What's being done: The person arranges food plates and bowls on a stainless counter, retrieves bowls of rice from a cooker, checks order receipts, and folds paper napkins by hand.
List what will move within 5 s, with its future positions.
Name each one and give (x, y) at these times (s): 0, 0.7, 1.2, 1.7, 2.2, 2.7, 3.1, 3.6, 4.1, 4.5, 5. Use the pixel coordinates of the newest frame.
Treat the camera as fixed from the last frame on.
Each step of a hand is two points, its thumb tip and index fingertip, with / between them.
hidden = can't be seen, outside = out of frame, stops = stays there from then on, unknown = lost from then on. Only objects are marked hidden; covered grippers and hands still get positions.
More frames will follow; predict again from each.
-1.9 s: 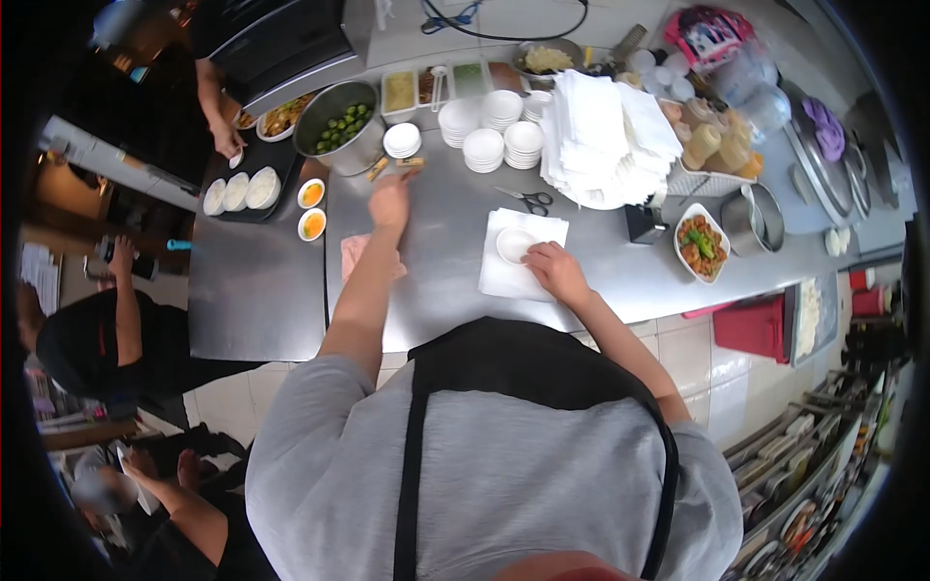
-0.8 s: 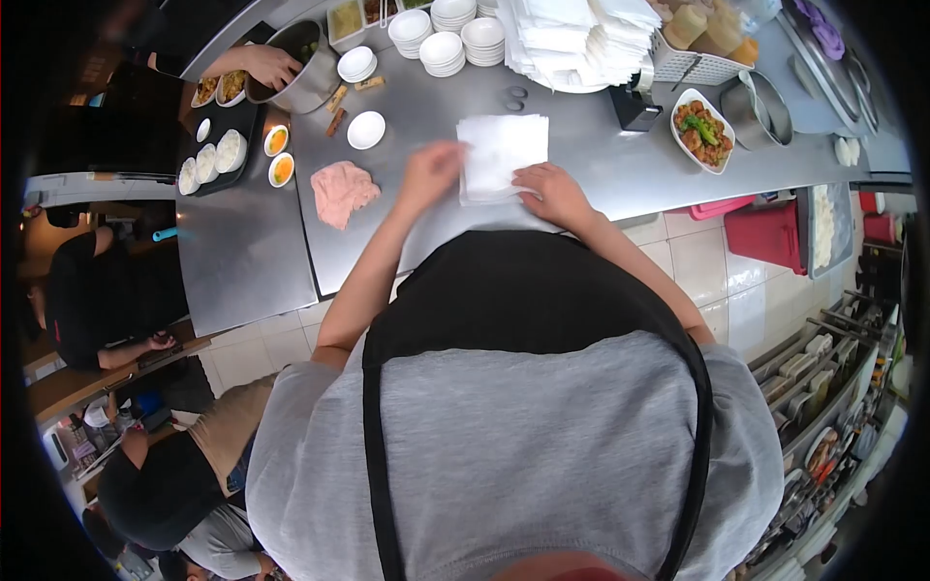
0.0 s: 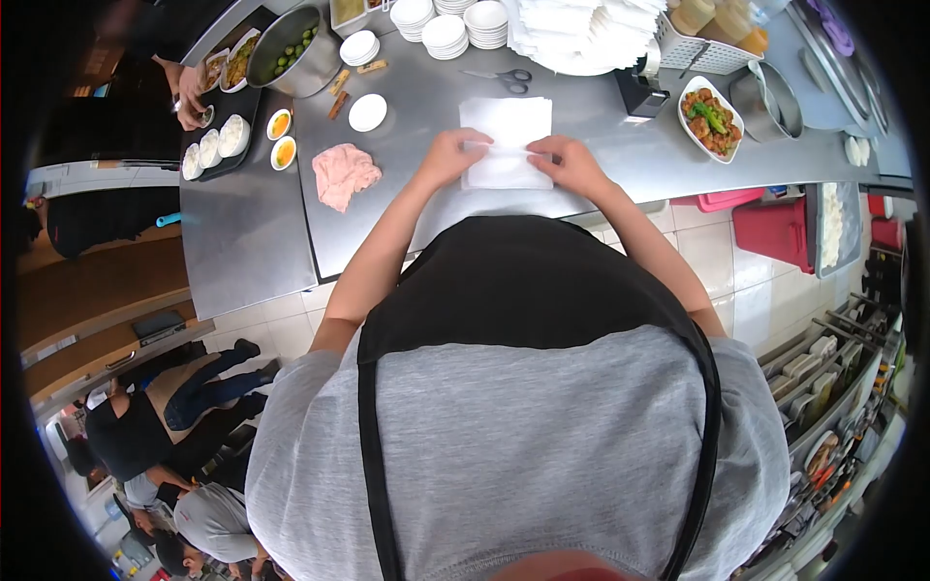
bunch of folded white paper napkins: (506, 137) (505, 121) (509, 122) (509, 121) (509, 121) (505, 97) (518, 102) (512, 119) (512, 119) (503, 71) (511, 113)
left hand: (484, 146)/(490, 140) (471, 113)/(462, 97) (533, 153)/(545, 122) (524, 145)/(526, 106) (510, 137)/(527, 110) (493, 113)/(500, 93) (508, 112)/(527, 82) (525, 142)/(540, 114) (507, 134)/(528, 108) (489, 86)/(493, 60) (525, 137)/(532, 104)
right hand: (533, 157)/(531, 146) (534, 114)/(546, 117) (550, 111)/(556, 114) (538, 176)/(534, 160) (532, 179)/(527, 163) (535, 146)/(537, 138) (528, 115)/(539, 112) (541, 157)/(542, 135) (538, 166)/(533, 157) (528, 114)/(545, 119) (552, 124)/(553, 109)

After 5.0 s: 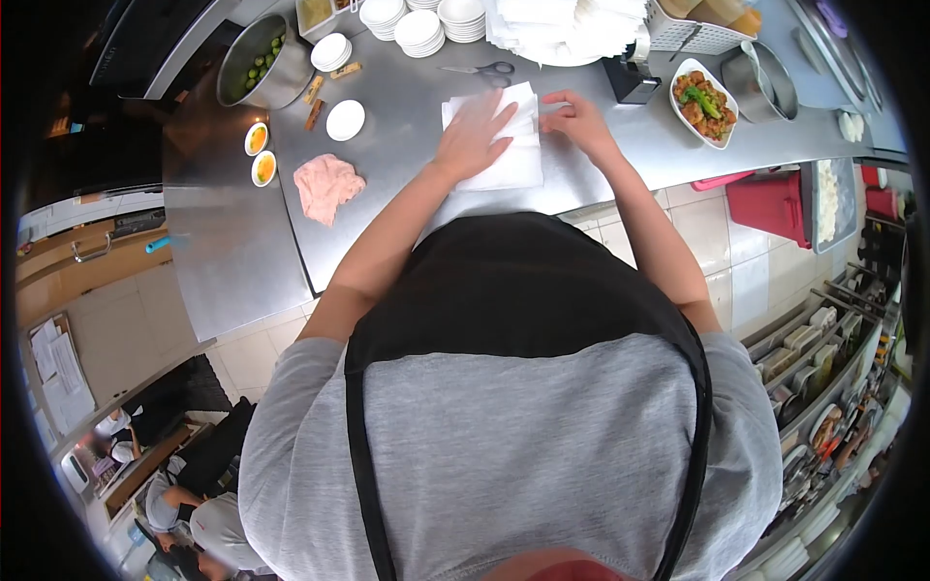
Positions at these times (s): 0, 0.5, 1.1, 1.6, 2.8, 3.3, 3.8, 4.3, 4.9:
left hand: (510, 135)/(516, 100) (496, 134)/(510, 102) (488, 126)/(500, 97) (487, 119)/(503, 86) (496, 121)/(500, 90) (485, 114)/(496, 82) (511, 135)/(521, 100) (500, 134)/(515, 103) unknown
right hand: (539, 120)/(539, 103) (518, 173)/(518, 164) (520, 160)/(516, 147) (519, 113)/(527, 106) (527, 164)/(516, 148) (518, 107)/(527, 99) (541, 145)/(540, 124) (527, 181)/(517, 158) (517, 180)/(509, 154)

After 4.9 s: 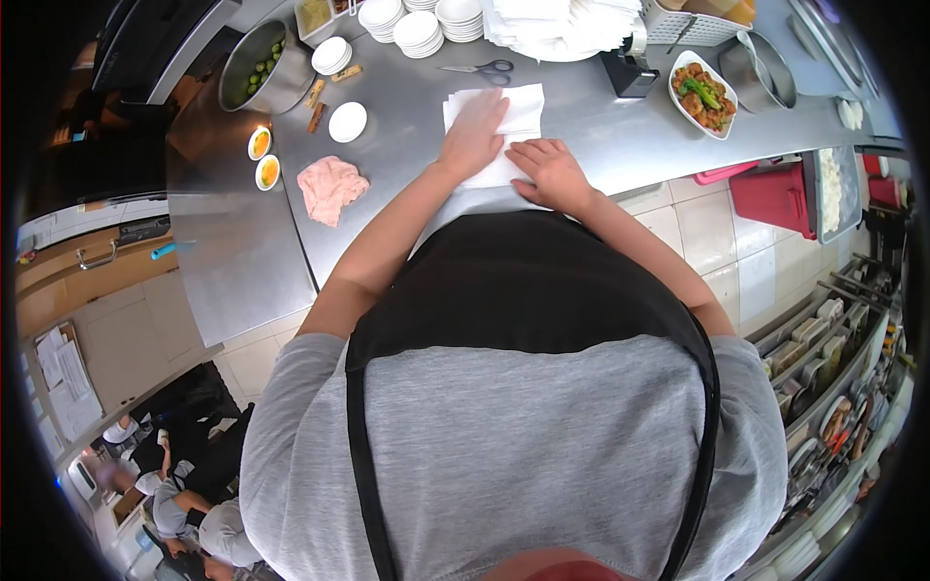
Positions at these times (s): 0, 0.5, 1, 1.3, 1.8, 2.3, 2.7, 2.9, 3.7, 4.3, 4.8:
right hand: (520, 176)/(511, 150) (520, 175)/(505, 148) (519, 165)/(510, 154) (522, 150)/(520, 138) (520, 105)/(525, 98) (537, 152)/(542, 143) (513, 94)/(510, 88) (492, 115)/(490, 87) (550, 137)/(556, 106) (519, 110)/(532, 75) (517, 130)/(522, 86)

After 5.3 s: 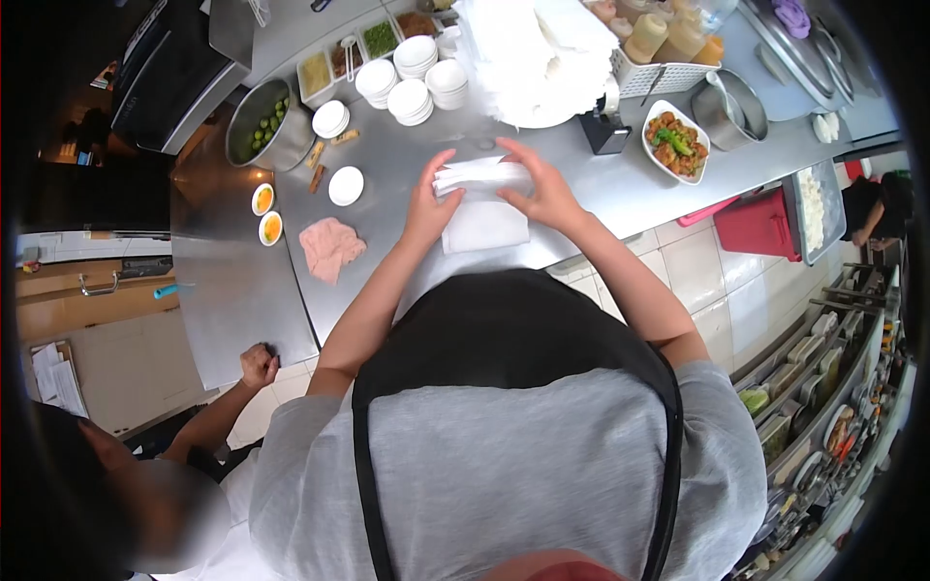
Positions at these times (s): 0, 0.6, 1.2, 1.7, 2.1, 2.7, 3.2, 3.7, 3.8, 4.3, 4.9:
bunch of folded white paper napkins: (481, 174) (582, 13) (587, 16) (583, 56) hidden hidden hidden hidden hidden hidden hidden
bunch of folded white paper napkins: hidden (482, 203) (482, 203) (482, 203) (482, 203) (478, 197) (481, 184) (479, 181) (479, 179) (480, 180) (478, 158)
left hand: (462, 187)/(451, 149) (455, 110)/(445, 78) (390, 169)/(391, 133) unknown
right hand: (506, 187)/(501, 140) (580, 15)/outside (594, 19)/outside (490, 246)/(480, 215) (495, 244)/(483, 218) (495, 222)/(496, 222) (503, 190)/(508, 181) (500, 173)/(515, 167) (504, 172)/(516, 163) (516, 224)/(515, 207) (507, 209)/(506, 198)

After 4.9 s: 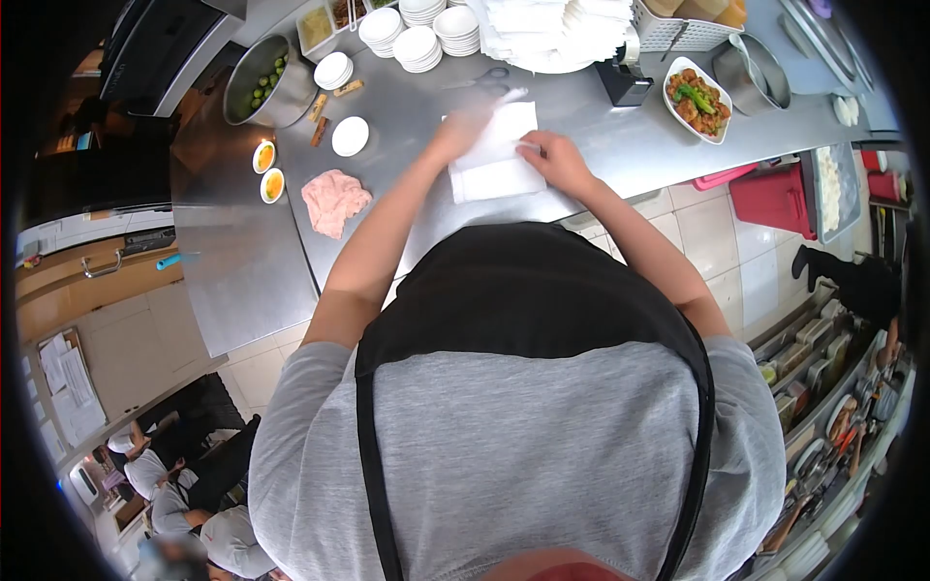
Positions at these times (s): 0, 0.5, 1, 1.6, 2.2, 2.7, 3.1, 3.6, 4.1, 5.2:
bunch of folded white paper napkins: (490, 103) (495, 120) stops
left hand: (489, 114)/(495, 94) (506, 134)/(511, 101) (508, 141)/(525, 113) (500, 139)/(515, 109) unknown
right hand: (522, 156)/(520, 145) (516, 116)/(524, 101) (528, 178)/(523, 154) (523, 174)/(523, 168) (520, 183)/(522, 170) (518, 189)/(515, 168) (517, 188)/(515, 169) (518, 189)/(515, 168) (521, 189)/(511, 168) (514, 103)/(516, 87)

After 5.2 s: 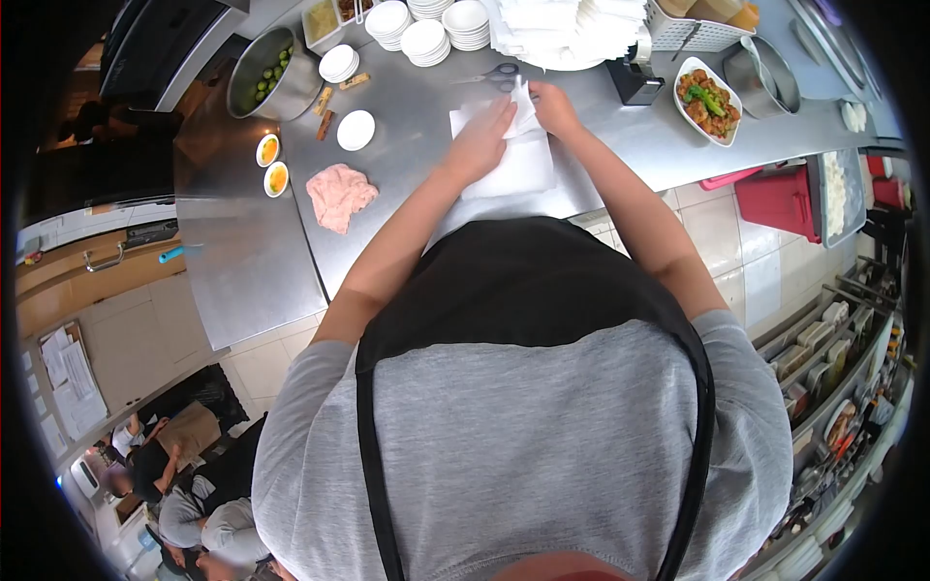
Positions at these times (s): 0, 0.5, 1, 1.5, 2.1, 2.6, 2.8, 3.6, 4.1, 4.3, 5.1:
bunch of folded white paper napkins: (503, 113) (501, 119) (502, 120) (507, 105) (509, 115) (503, 119) (503, 119) (501, 77) (502, 116) stops
left hand: (501, 132)/(516, 100) (524, 146)/(533, 112) (514, 142)/(534, 114) (494, 115)/(506, 88) (526, 145)/(513, 99) (517, 143)/(538, 115) (517, 142)/(535, 112) (484, 102)/(486, 74) (517, 143)/(507, 100) (511, 142)/(515, 107) (498, 139)/(509, 106)
right hand: (523, 100)/(525, 83) (550, 128)/(556, 97) (537, 182)/(529, 166) (531, 148)/(529, 138) (534, 118)/(534, 94) (536, 174)/(532, 154) (530, 184)/(526, 166) (525, 130)/(538, 134) (533, 122)/(533, 106) (544, 138)/(546, 124) (533, 184)/(522, 169)

